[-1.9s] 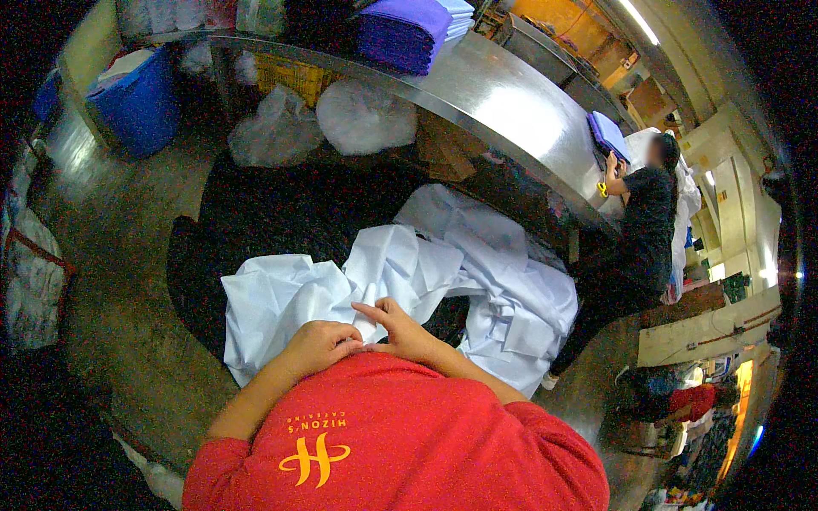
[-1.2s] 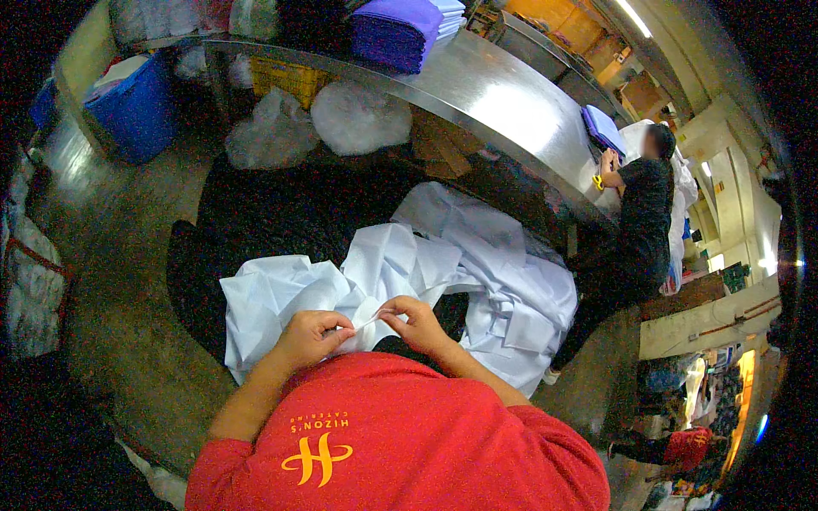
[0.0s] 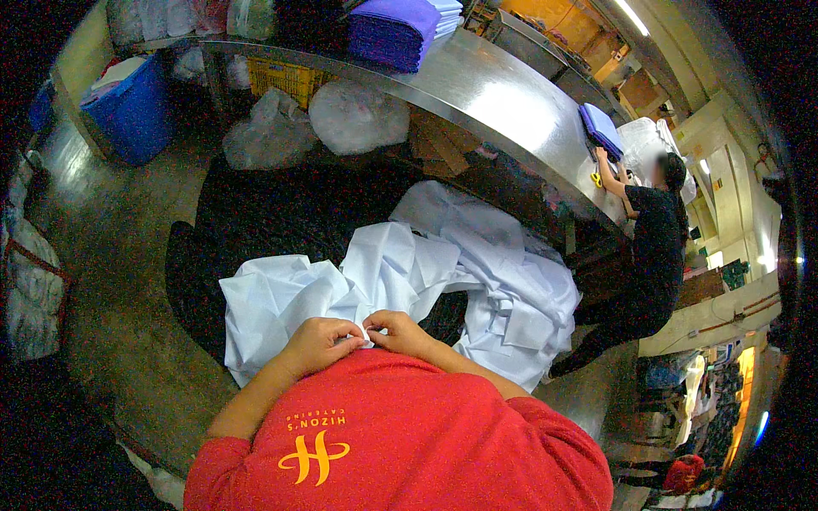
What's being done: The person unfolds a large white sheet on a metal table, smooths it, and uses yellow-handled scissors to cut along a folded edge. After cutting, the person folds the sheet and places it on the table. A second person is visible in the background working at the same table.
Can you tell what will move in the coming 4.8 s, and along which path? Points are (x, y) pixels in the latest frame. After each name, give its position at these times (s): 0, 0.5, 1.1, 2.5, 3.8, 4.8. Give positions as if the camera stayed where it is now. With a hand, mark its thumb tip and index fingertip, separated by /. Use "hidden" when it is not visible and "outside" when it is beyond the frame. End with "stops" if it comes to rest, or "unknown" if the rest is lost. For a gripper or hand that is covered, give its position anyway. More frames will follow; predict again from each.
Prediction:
large white sheet: (374, 278) (376, 278) (372, 278) (365, 299) (335, 332) (347, 338)
left hand: (361, 343)/(360, 339) (363, 345)/(361, 340) (341, 330)/(339, 322) (244, 318)/(245, 316) (119, 260)/(118, 254) (171, 264)/(173, 256)
right hand: (367, 336)/(363, 327) (368, 337)/(364, 328) (385, 306)/(380, 301) (474, 293)/(470, 282) (412, 466)/(405, 464) (475, 409)/(469, 409)

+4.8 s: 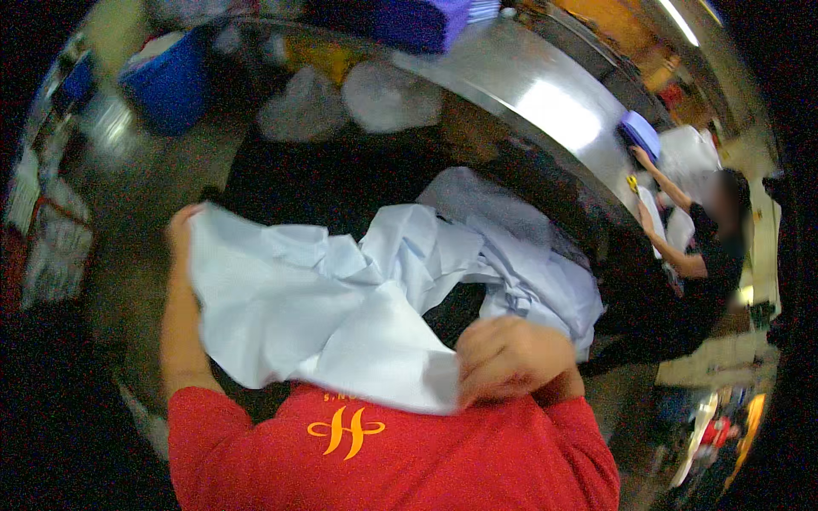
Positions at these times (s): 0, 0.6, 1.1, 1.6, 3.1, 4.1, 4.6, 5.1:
large white sheet: (351, 300) (368, 328) (365, 367) (398, 355) (530, 315) (585, 336) (580, 328) (529, 323)
left hand: (191, 211)/(194, 204) (383, 403)/(386, 399) outside unknown
right hand: (479, 400)/(471, 398) (405, 380)/(390, 386) (405, 344)/(403, 345) (422, 324)/(419, 322) (586, 319)/(574, 320) (589, 441)/(579, 439) (594, 426)/(586, 426) (604, 404)/(599, 403)

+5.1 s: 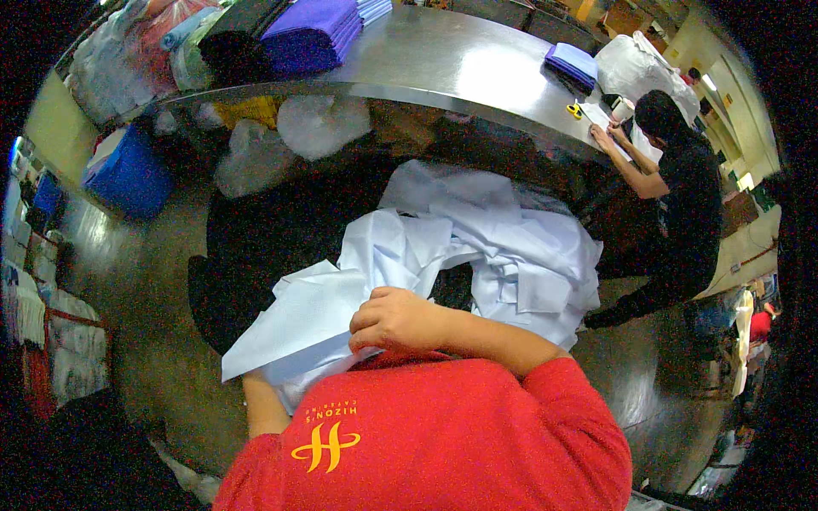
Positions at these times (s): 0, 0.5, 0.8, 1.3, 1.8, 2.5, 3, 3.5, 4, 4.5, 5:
large white sheet: (351, 284) (362, 309) (364, 287) (376, 288) (369, 287) (376, 282) (363, 277) (357, 280) (349, 282) (335, 284) (338, 282)
left hand: (223, 332)/(226, 326) (228, 378)/(231, 372) (190, 357)/(193, 349) (187, 318)/(187, 308) (176, 322)/(174, 314) (194, 325)/(192, 320) (181, 329)/(177, 323) (179, 330)/(176, 325) (175, 334)/(173, 329) stops
right hand: (370, 353)/(357, 350) (464, 257)/(451, 250) (515, 180)/(509, 174) (548, 180)/(544, 177) (559, 178)/(560, 170) (546, 178)/(543, 176) (523, 174)/(520, 172) (517, 180)/(515, 177) (504, 183)/(502, 180) (493, 178)/(491, 175) (495, 177)/(492, 174)

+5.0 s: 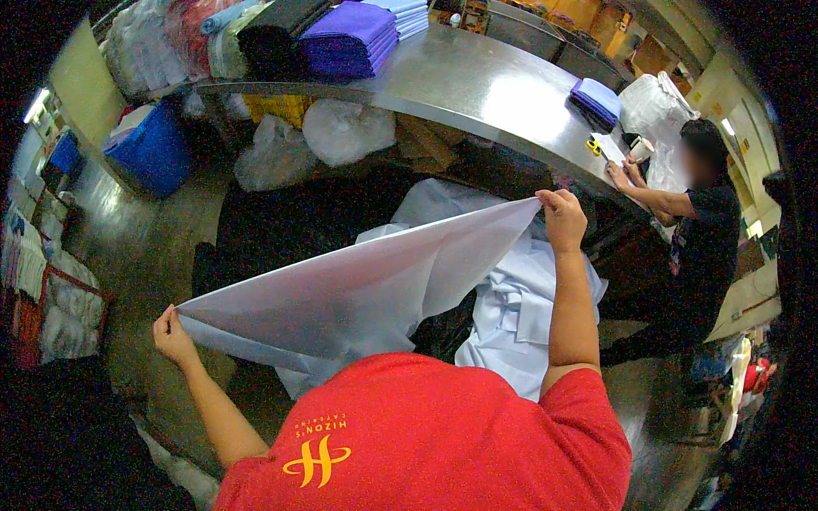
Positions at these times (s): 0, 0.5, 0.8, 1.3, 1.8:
large white sheet: (373, 281) (376, 285) (375, 282) (394, 278) (414, 281)
left hand: (171, 311)/(169, 306) (174, 314)/(171, 308) (173, 311)/(171, 305) (184, 305)/(182, 299) (189, 309)/(188, 304)
right hand: (543, 199)/(541, 195) (542, 205)/(540, 201) (540, 204)/(539, 200) (560, 197)/(557, 192) (570, 204)/(567, 200)

